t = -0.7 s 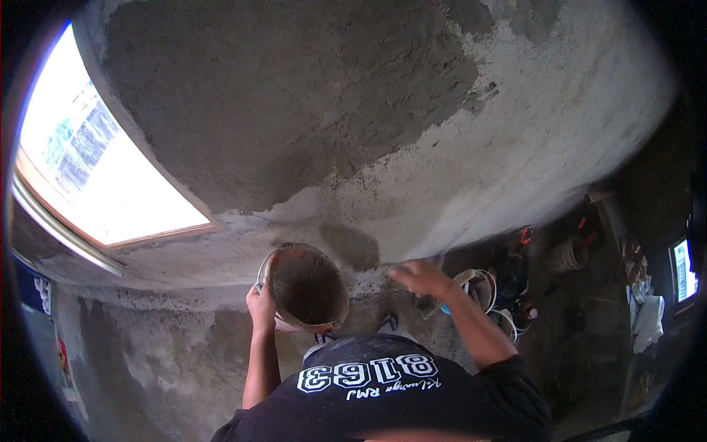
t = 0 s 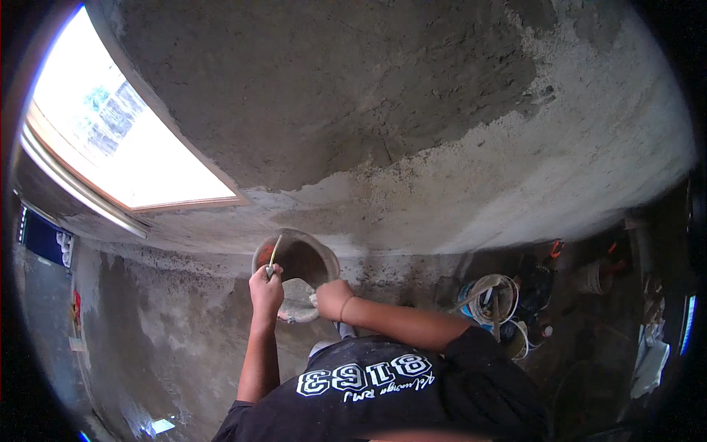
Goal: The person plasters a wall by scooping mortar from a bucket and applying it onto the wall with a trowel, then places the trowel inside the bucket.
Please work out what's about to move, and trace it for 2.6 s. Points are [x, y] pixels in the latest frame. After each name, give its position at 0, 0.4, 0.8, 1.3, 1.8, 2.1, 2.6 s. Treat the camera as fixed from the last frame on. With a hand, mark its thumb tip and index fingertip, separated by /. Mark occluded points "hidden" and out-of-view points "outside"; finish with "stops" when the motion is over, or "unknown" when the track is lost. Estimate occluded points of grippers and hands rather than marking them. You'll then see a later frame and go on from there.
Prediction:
mortar-coated bucket with yellowish handle: [296, 274] [307, 280] [304, 284] [304, 286] [284, 289] [275, 287] [273, 291]
trowel with wooden handle: [305, 296] [324, 283] [323, 286] [322, 290] [302, 292] [293, 291] [291, 293]
left hand: [277, 267]/[278, 272] [292, 265]/[295, 269] [295, 266]/[299, 273] [297, 269]/[300, 275] [283, 273]/[286, 278] [273, 271]/[276, 277] [264, 273]/[266, 279]
right hand: [322, 304]/[327, 301] [337, 282]/[340, 280] [448, 334]/[451, 331] [444, 350]/[446, 348] [436, 358]/[439, 354] [431, 365]/[434, 361] [448, 340]/[433, 330]

